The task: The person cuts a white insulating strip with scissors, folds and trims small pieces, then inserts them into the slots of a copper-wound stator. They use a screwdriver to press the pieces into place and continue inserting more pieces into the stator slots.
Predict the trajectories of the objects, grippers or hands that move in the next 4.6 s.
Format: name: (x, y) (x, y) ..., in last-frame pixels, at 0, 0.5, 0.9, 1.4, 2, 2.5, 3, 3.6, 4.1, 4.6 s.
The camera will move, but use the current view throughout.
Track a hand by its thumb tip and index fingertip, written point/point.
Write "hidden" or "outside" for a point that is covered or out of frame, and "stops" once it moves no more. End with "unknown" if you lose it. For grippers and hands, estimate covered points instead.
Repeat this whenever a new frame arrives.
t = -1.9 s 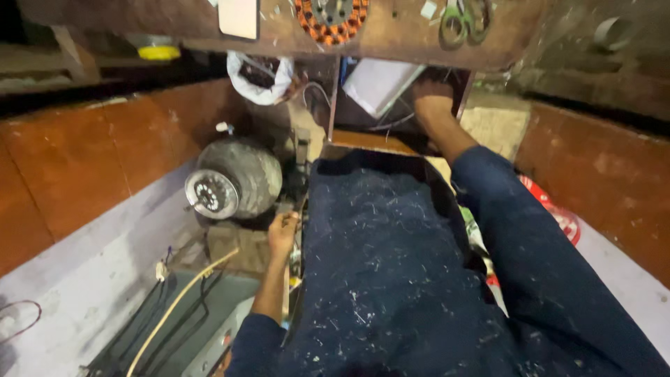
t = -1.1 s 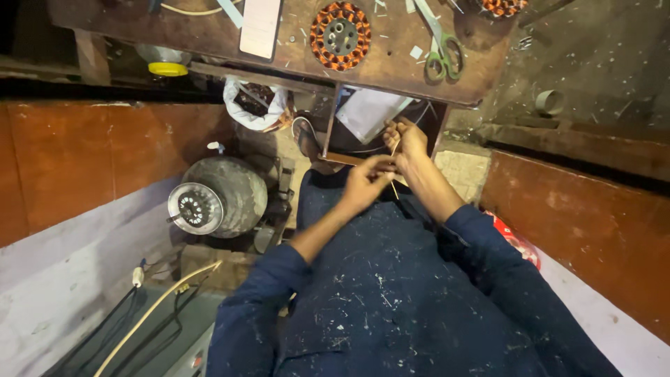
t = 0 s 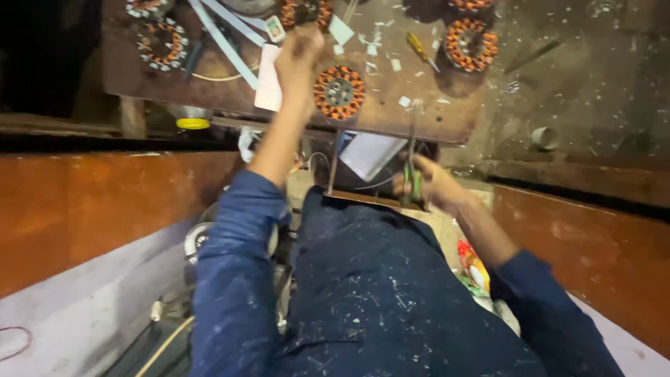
green-handled scissors: (411, 165) (308, 126) (293, 125) (352, 151) (362, 154) (365, 163) (362, 154) (351, 159) (369, 159) (374, 159)
thin cream sleeving tube: hidden (360, 23) (341, 49) (346, 65) (345, 109) (338, 117) (333, 120) (352, 127) (346, 119) (347, 120)
left hand: (317, 32)/(313, 25) (315, 78)/(315, 70) (308, 84)/(310, 78) (314, 98)/(321, 100) (340, 142)/(344, 144) (342, 161)/(343, 159) (333, 151)/(338, 150) (337, 160)/(335, 158) (336, 142)/(338, 141) (339, 144)/(342, 143)
right hand: (408, 183)/(402, 155) (322, 157)/(319, 137) (314, 162)/(309, 139) (361, 179)/(344, 170) (353, 196)/(365, 164) (370, 203)/(365, 181) (371, 194)/(372, 172) (364, 188)/(362, 179) (379, 192)/(379, 178) (379, 190)/(379, 174)

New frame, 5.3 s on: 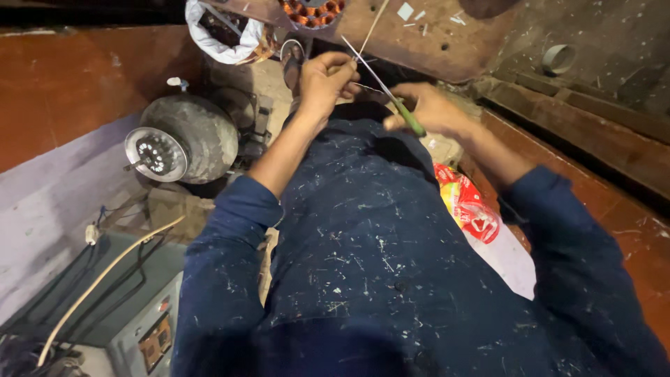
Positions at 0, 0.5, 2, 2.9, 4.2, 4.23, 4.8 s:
green-handled scissors: (393, 99) (428, 2) outside stops
thin cream sleeving tube: (375, 23) outside outside stops
short cream sleeve piece: hidden hidden (381, 85) (399, 68) (402, 70) (405, 69) hidden
left hand: (353, 62)/(355, 61) outside (367, 82)/(383, 64) (377, 70)/(372, 66) (368, 68)/(369, 61) (368, 71)/(369, 63) (317, 16)/outside
right hand: (382, 128)/(385, 102) (414, 45)/outside (377, 85)/(380, 81) (407, 68)/(403, 66) (403, 68)/(402, 64) (404, 67)/(403, 62) (438, 26)/(445, 44)

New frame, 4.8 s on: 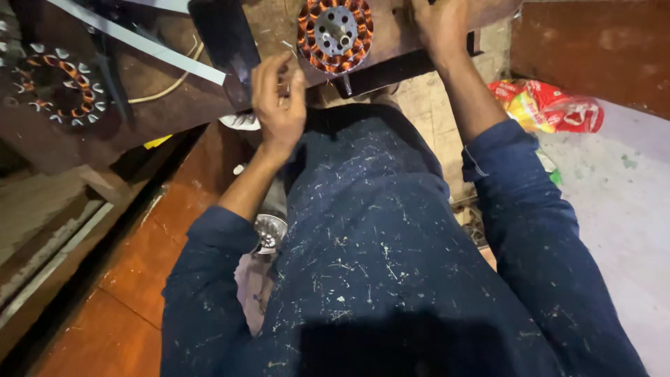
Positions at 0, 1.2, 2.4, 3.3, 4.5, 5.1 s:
green-handled scissors: outside outside outside outside (413, 55) (373, 98)
copper-wound stator with shaft: (335, 34) outside (295, 42) (216, 73) stops
long white insulating strip: (141, 44) (141, 44) (141, 44) (67, 92) (211, 62) (194, 73)
left hand: (297, 70)/(286, 52) (287, 107)/(293, 108) outside (194, 164)/(198, 129) (345, 45)/(340, 34) (358, 49)/(356, 38)
right hand: outside outside outside outside (425, 93)/(422, 44) (365, 120)/(363, 77)

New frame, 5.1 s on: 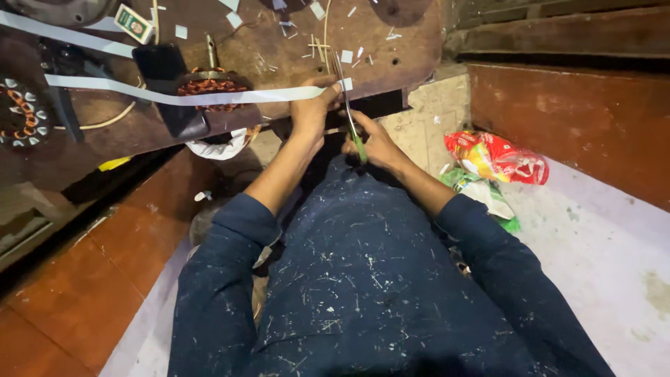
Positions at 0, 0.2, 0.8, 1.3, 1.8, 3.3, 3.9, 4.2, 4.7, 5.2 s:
green-handled scissors: (351, 120) (352, 121) (354, 124) (354, 125) (350, 124) (350, 122) (354, 123) (356, 123) (351, 123) (373, 125)
long white insulating strip: (188, 101) (194, 102) (221, 105) (228, 101) (233, 102) (251, 104) (261, 98) (265, 98) (265, 96) (288, 78)
left hand: (337, 87)/(335, 78) (337, 86)/(335, 78) (330, 86)/(330, 76) (330, 85)/(328, 76) (330, 85)/(327, 77) (330, 86)/(329, 79) (330, 86)/(329, 78) (326, 85)/(327, 76) (329, 86)/(327, 80) (325, 64)/(321, 57)
right hand: (344, 147)/(341, 111) (342, 148)/(342, 112) (339, 152)/(341, 114) (339, 155)/(343, 114) (339, 153)/(342, 114) (337, 153)/(342, 113) (336, 153)/(340, 112) (336, 153)/(340, 112) (335, 153)/(342, 111) (351, 135)/(367, 84)

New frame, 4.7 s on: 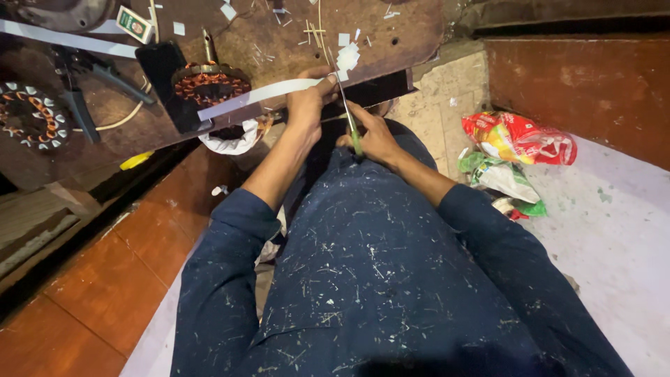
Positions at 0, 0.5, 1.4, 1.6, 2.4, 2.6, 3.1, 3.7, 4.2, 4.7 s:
green-handled scissors: (349, 115) (366, 117) (404, 22) stops
long white insulating strip: (264, 92) (280, 72) hidden hidden hidden hidden hidden hidden hidden hidden
small white insulation pieces: hidden hidden hidden hidden (367, 40) (356, 48) (357, 50) (360, 47) (354, 53) (350, 53)
left hand: (332, 78)/(330, 71) (322, 57)/(319, 49) (280, 20)/(274, 12) (317, 76)/(312, 64) (351, 62)/(345, 50) (356, 52)/(356, 42) (351, 53)/(350, 47) (340, 50)/(344, 46) (353, 55)/(356, 49) (348, 56)/(348, 53)
right hand: (341, 146)/(346, 103) (355, 127)/(369, 73) (359, 64)/(358, 51) (358, 68)/(357, 48) (370, 47)/(371, 34) (369, 50)/(366, 38) (369, 47)/(366, 37) (369, 47)/(366, 37) (365, 51)/(363, 43) (379, 45)/(378, 32)

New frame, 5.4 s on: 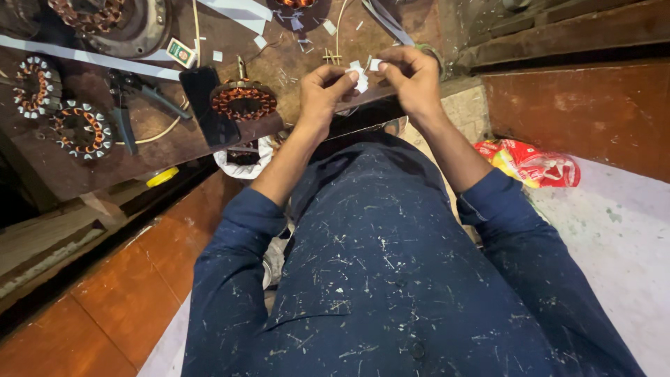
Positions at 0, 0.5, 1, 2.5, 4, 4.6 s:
green-handled scissors: (406, 40) (406, 40) (406, 40) (407, 51) (388, 72) (393, 59)
small white insulation pieces: (356, 73) (364, 78) (372, 68) (346, 68) (361, 100) (362, 92)
left hand: (354, 76)/(353, 75) (357, 81)/(357, 80) (366, 70)/(370, 65) (347, 72)/(347, 65) (360, 103)/(358, 81) (355, 98)/(357, 85)
right hand: (381, 66)/(379, 57) (377, 73)/(375, 63) (378, 67)/(381, 58) (412, 85)/(419, 51) (370, 100)/(374, 47) (371, 88)/(382, 48)

